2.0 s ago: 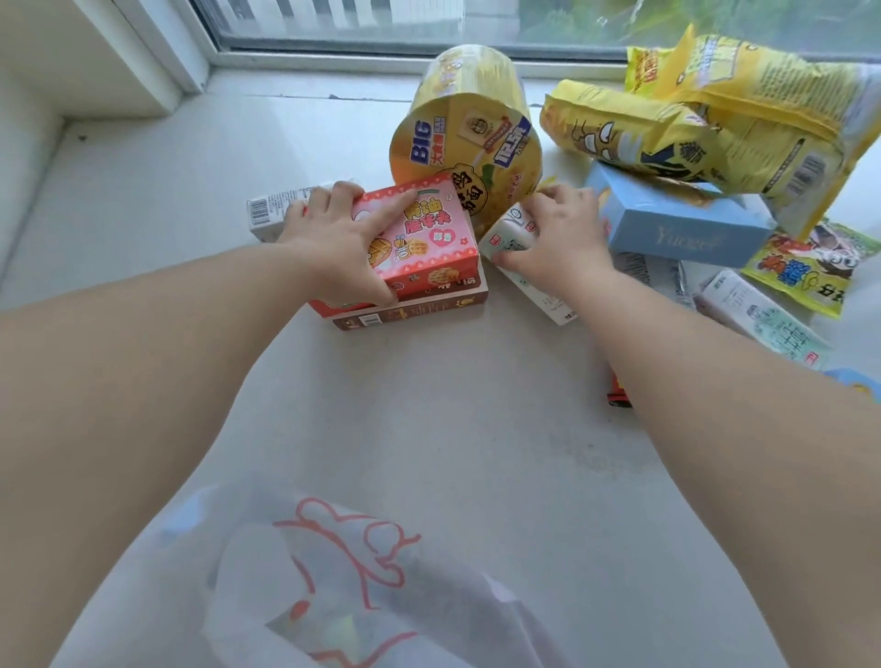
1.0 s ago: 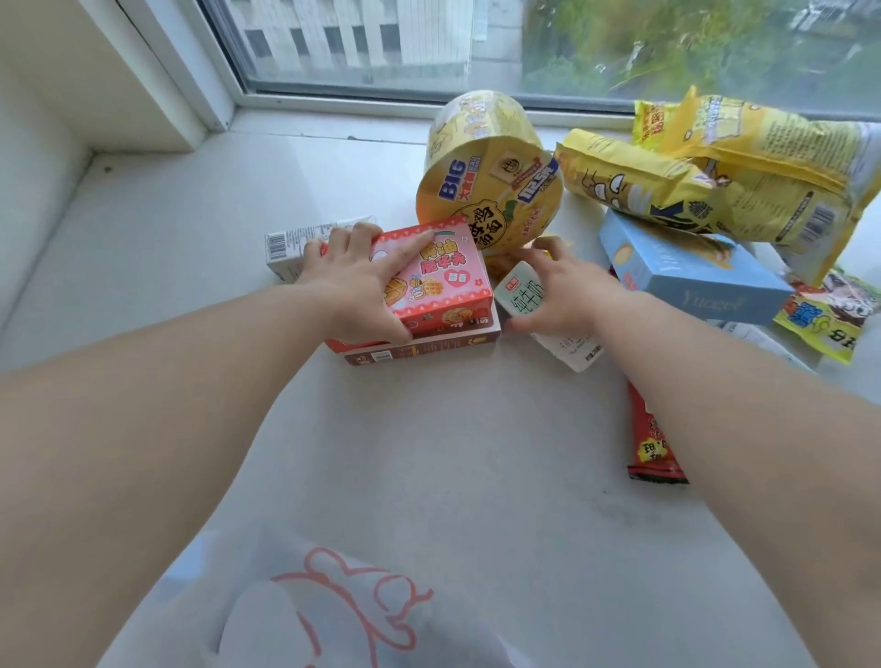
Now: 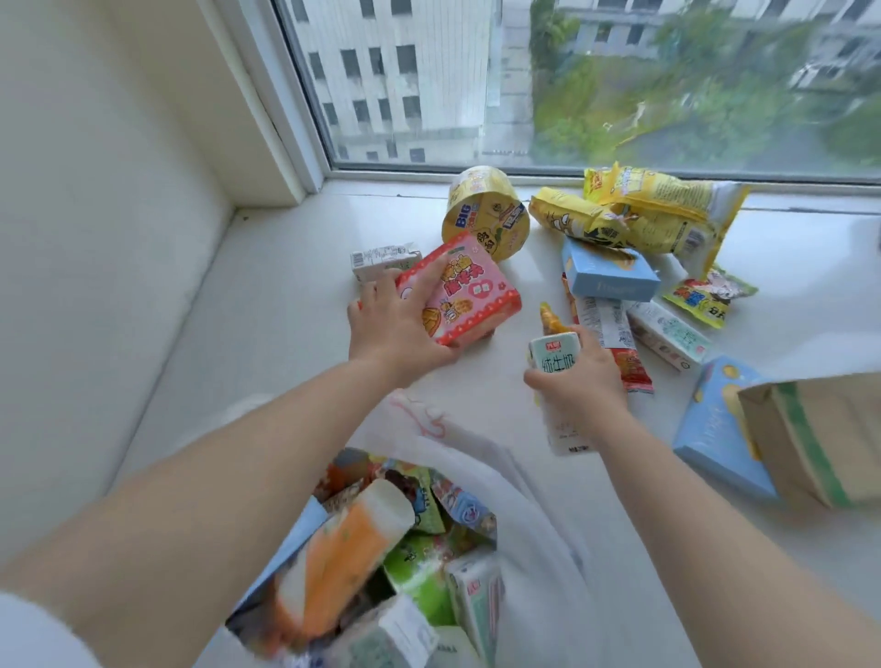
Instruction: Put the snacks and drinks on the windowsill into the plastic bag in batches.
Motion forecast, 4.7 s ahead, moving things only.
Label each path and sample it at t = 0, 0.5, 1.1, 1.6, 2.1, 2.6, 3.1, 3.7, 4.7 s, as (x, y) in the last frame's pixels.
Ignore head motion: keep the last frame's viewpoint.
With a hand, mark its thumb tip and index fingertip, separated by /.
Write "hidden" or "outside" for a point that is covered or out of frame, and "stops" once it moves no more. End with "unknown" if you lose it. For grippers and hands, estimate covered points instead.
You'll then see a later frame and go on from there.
pink cartoon biscuit box: (460, 289) (357, 508) (348, 654) outside stops
white and green milk carton: (562, 393) (540, 546) outside outside outside hidden hidden hidden hidden
white plastic bag with red print: (413, 537) (413, 537) (413, 537) (409, 509) (403, 533) (412, 536) (411, 514) (407, 508) (422, 544)
left hand: (465, 339)/(439, 251) (394, 537)/(330, 406) (360, 660)/(372, 545) outside outside outside outside outside outside
right hand: (529, 370)/(559, 330) (470, 509)/(511, 439) (397, 657)/(436, 552) outside/(353, 576) outside/(266, 630) outside outside outside outside

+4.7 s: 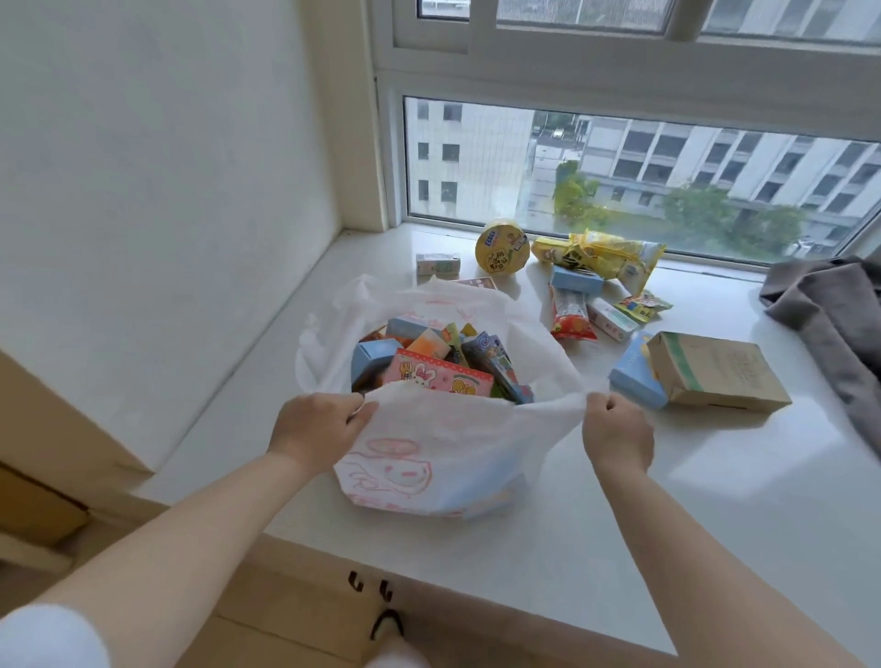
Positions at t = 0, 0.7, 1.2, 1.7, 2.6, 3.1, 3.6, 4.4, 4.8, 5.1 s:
red and white snack packets: (570, 313) (570, 313) (570, 313) (573, 319) (567, 325) (566, 330) (561, 337) (573, 303) (506, 267) (441, 277)
white and green milk carton: (613, 320) (613, 320) (613, 320) (613, 320) (603, 325) (608, 321) (596, 332) (628, 287) (556, 253) (483, 265)
small green cartoon snack packet: (643, 306) (643, 306) (643, 306) (643, 306) (643, 308) (647, 308) (631, 325) hidden hidden hidden
white plastic bag with red print: (440, 406) (425, 450) stops
left hand: (370, 400)/(339, 429) (511, 283)/(512, 278) (586, 293)/(582, 285) (591, 321)/(554, 298) (581, 325)/(556, 297) (581, 328)/(556, 299) (579, 329)/(551, 316) (598, 293)/(563, 285) (529, 264)/(496, 242) (455, 279)/(428, 252)
right hand: (604, 397)/(595, 423) (563, 311)/(560, 314) (631, 311)/(628, 308) (602, 331)/(623, 302) (606, 337)/(615, 320) (613, 334)/(615, 311) (596, 344)/(612, 332) (610, 299)/(635, 305) (536, 272)/(567, 266) (458, 290)/(486, 283)

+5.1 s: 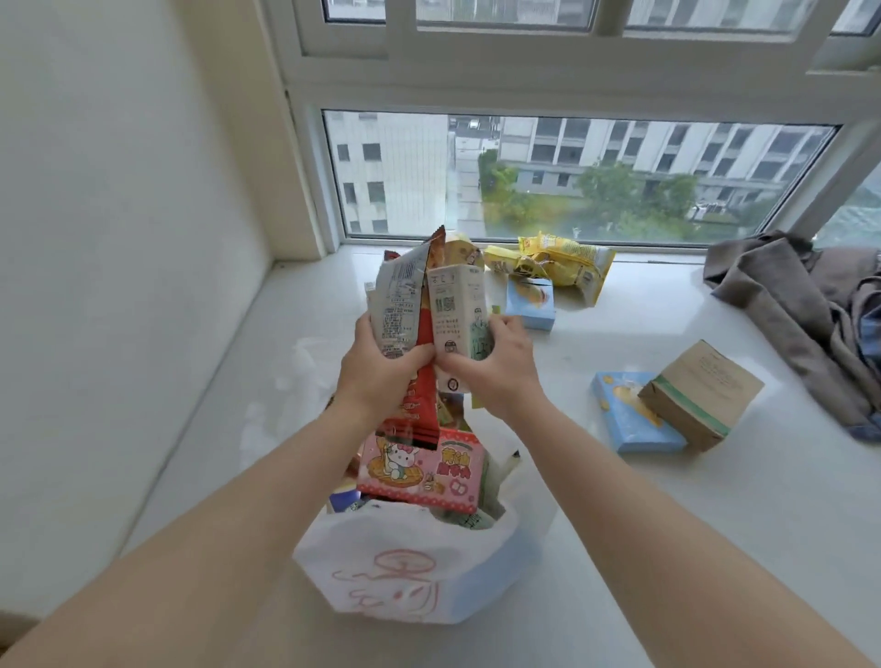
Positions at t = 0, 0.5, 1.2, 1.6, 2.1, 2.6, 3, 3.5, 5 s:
red and white snack packets: (407, 331) (368, 415) (388, 490) (369, 487) stops
white and green milk carton: (458, 317) (416, 426) (418, 530) (418, 530) hidden hidden hidden hidden hidden
small green cartoon snack packet: hidden hidden (471, 499) (454, 465) stops
white and green milk carton: (388, 290) (388, 290) (388, 290) (388, 290) (388, 290) (388, 287) (392, 294) (387, 308) (424, 411)
brown cartoon snack box: (423, 321) (423, 321) (423, 321) (423, 321) (423, 321) (420, 324) (428, 332) (430, 338) (449, 357)
white plastic bag with red print: (406, 496) (406, 496) (406, 496) (406, 496) (406, 496) (406, 496) (406, 496) (406, 496) (428, 488)
left hand: (430, 340)/(390, 308) (385, 462)/(358, 383) (405, 467)/(411, 441) (398, 371)/(405, 355) (399, 299)/(397, 287) (383, 299)/(380, 285) (379, 300)/(372, 287) (384, 317)/(372, 316) (351, 370)/(363, 349)
right hand: (434, 351)/(463, 334) (423, 465)/(442, 417) (431, 472)/(427, 453) (433, 367)/(430, 364) (438, 323)/(438, 309) (421, 338)/(407, 296) (416, 346)/(408, 303) (412, 333)/(437, 294) (416, 338)/(428, 300)

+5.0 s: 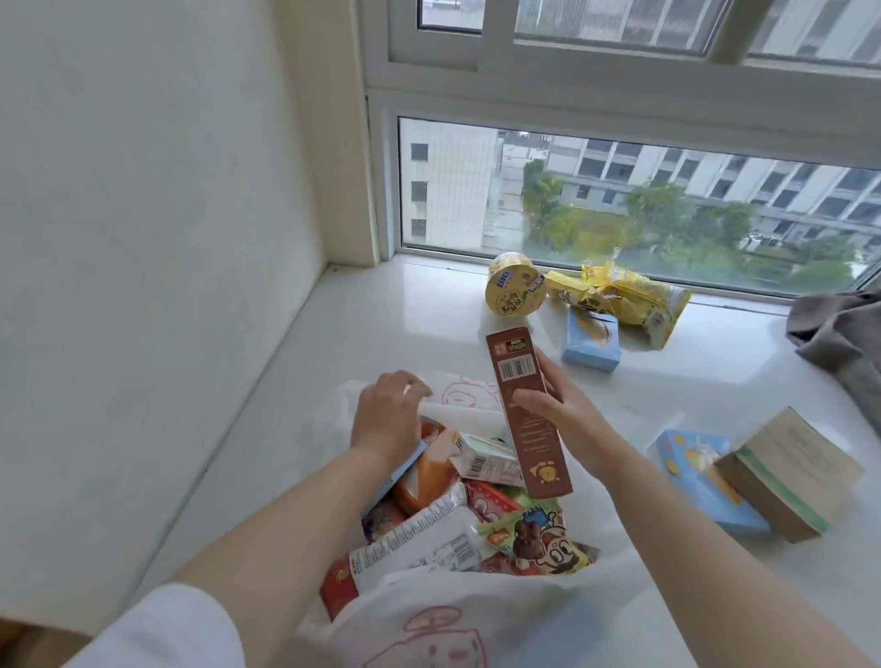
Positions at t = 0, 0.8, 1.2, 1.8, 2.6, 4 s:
brown cartoon snack box: (529, 412) (454, 419) (431, 404) stops
light blue Yuogee box: (706, 479) (706, 479) (706, 479) (706, 479) (702, 480) (754, 439)
cardboard box with green stripe: (789, 472) (789, 472) (789, 472) (789, 472) (777, 470) (773, 402)
white plastic bag with red print: (468, 530) (453, 495) (459, 504) (460, 513) stops
left hand: (414, 407)/(428, 384) (380, 331)/(387, 338) (404, 334)/(405, 349) (588, 378)/(594, 357) (698, 466)/(675, 453) (707, 432)/(679, 438)
right hand: (508, 398)/(512, 346) (422, 436)/(434, 418) (434, 403)/(424, 378) (650, 431)/(648, 414) (829, 491)/(864, 508) (827, 429)/(799, 435)

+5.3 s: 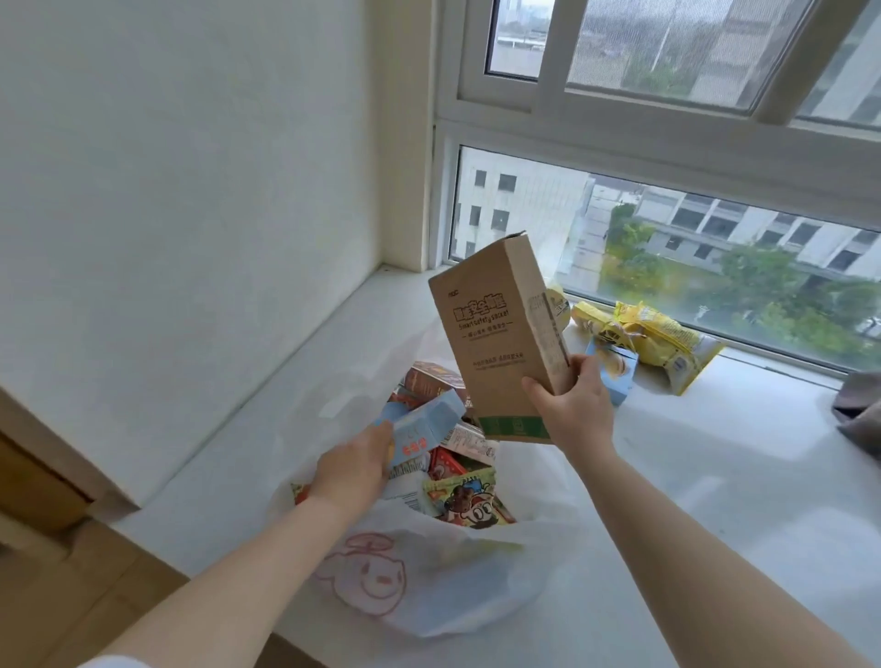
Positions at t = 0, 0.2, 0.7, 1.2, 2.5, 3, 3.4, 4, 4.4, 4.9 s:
light blue Yuogee box: (421, 430) (407, 421) (366, 451) stops
cardboard box with green stripe: (502, 340) (486, 342) (516, 373) (451, 435) (452, 445) (378, 432) stops
large yellow snack bag: (669, 343) (669, 343) (669, 343) (669, 343) (669, 343) (669, 343) (669, 343) (669, 343) (663, 344) (656, 370)
white plastic bag with red print: (427, 503) (427, 503) (427, 503) (423, 500) (421, 500) (422, 482) stops
left hand: (386, 456)/(387, 424) (367, 437)/(370, 414) (452, 559)/(445, 523) (450, 533)/(449, 541) (444, 467)/(437, 474) (504, 375)/(501, 377) (584, 365)/(577, 355) (621, 338)/(614, 320) (633, 353)/(618, 333) (599, 366)/(598, 357)
right hand: (526, 375)/(559, 362) (512, 381)/(545, 369) (534, 414)/(569, 400) (467, 439)/(484, 446) (454, 423)/(440, 384) (509, 399)/(506, 386) (604, 397)/(600, 390) (653, 357)/(653, 348) (636, 350)/(668, 321) (660, 374)/(678, 363)

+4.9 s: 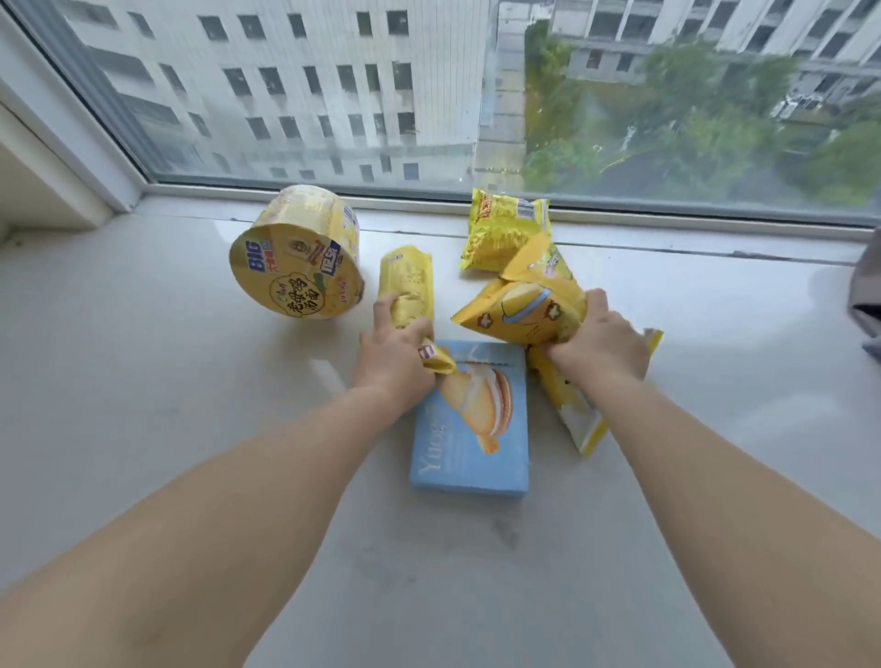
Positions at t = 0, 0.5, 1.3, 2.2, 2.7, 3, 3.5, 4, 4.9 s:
slim yellow snack packet: (412, 303) (290, 415) hidden hidden hidden hidden hidden hidden hidden
large yellow snack bag: (551, 324) (609, 489) hidden hidden hidden hidden hidden hidden hidden
left hand: (434, 361)/(431, 340) (367, 500)/(353, 441) unknown
right hand: (555, 343)/(586, 308) (635, 522)/(676, 465) unknown

